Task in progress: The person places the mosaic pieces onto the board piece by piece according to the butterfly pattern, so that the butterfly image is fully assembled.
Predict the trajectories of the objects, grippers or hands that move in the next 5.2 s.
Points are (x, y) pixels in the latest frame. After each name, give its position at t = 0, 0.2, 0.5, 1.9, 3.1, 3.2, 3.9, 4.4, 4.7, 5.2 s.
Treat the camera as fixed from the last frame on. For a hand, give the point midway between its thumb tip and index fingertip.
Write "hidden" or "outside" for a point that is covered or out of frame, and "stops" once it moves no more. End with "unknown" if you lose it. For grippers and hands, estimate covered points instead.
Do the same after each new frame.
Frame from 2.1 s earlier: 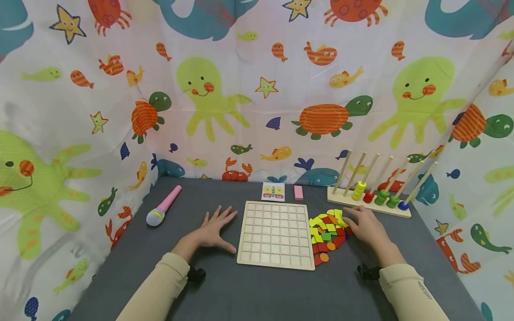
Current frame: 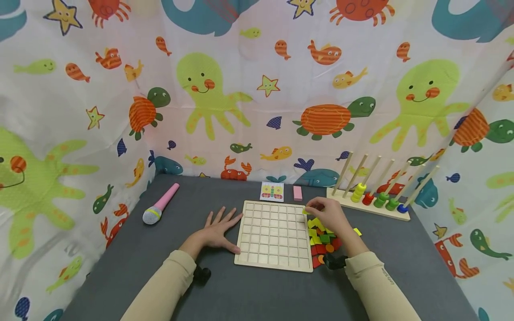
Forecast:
yellow square mosaic tile: (305, 211) (298, 210) (289, 210) (249, 213) stops
right hand: (307, 208) (299, 206) (290, 207) (252, 208) (263, 203) (266, 202) (296, 203) (319, 202) (329, 202) (337, 210)

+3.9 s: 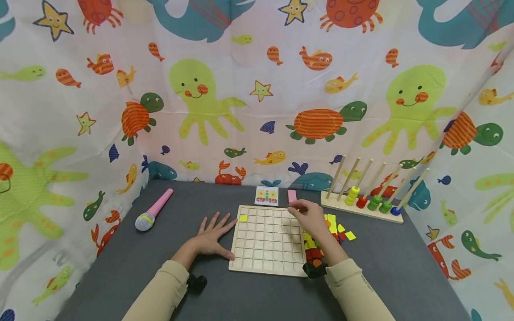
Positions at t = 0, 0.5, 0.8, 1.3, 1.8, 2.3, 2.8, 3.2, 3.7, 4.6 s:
yellow square mosaic tile: (332, 218) hidden hidden hidden (332, 217) (330, 215) (320, 205) (303, 206) (285, 207) (258, 215)
right hand: (290, 206) (313, 205) (323, 205) (332, 213) (333, 217) (331, 214) (322, 202) (307, 203) (288, 204) (262, 212)

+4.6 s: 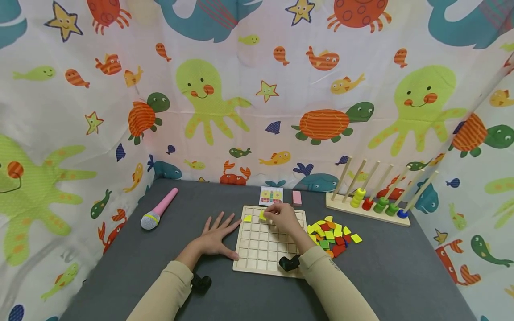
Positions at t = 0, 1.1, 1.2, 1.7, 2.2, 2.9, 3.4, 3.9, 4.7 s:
yellow curved mosaic tile: (328, 218) (328, 218) (328, 218) (328, 218) (328, 218) (328, 218) (328, 218) (330, 216) (323, 209)
right hand: (266, 212) (258, 215) (258, 214) (269, 212) (289, 210) (319, 211) (331, 215) (330, 216) (324, 210)

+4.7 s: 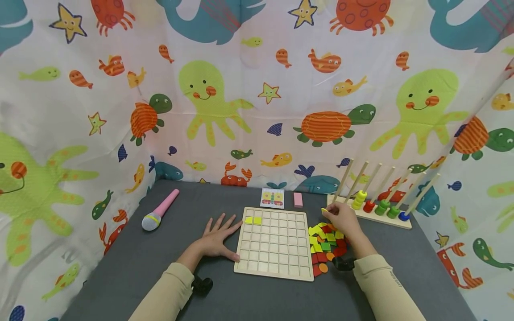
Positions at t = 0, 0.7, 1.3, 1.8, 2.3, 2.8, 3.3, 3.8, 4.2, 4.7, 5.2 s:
yellow curved mosaic tile: (324, 210) (294, 205) (274, 211) (266, 220) stops
right hand: (325, 212) (296, 205) (277, 211) (269, 216) (268, 220) (270, 212) (284, 210) (304, 208) (318, 211) (331, 218) (332, 223)

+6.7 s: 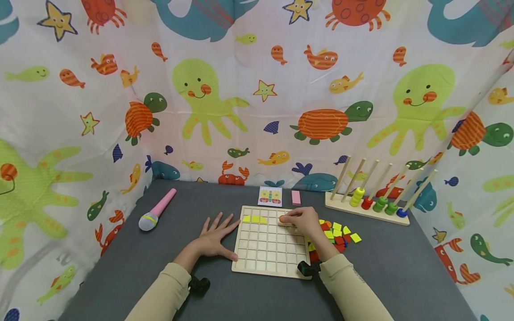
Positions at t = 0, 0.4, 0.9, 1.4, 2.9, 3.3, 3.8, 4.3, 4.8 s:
orange round mosaic tile: (284, 218) (273, 220) stops
yellow curved mosaic tile: (315, 227) (315, 227) (315, 227) hidden (316, 226) (315, 226) (311, 213) (292, 213) (282, 220)
right hand: (284, 217) (275, 217) (273, 218) (283, 213) (311, 225) (314, 227) (311, 211) (294, 211) (284, 215)

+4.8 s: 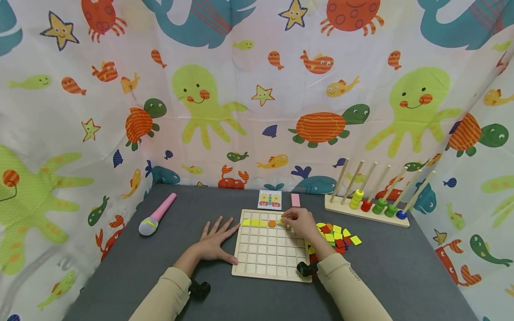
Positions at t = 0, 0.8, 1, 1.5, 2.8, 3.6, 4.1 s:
yellow square mosaic tile: (312, 231) (312, 231) (312, 231) (312, 231) (314, 226) (292, 224) (290, 225)
right hand: (283, 218) (282, 220) (285, 217) (306, 215) (315, 226) (294, 219) (291, 222)

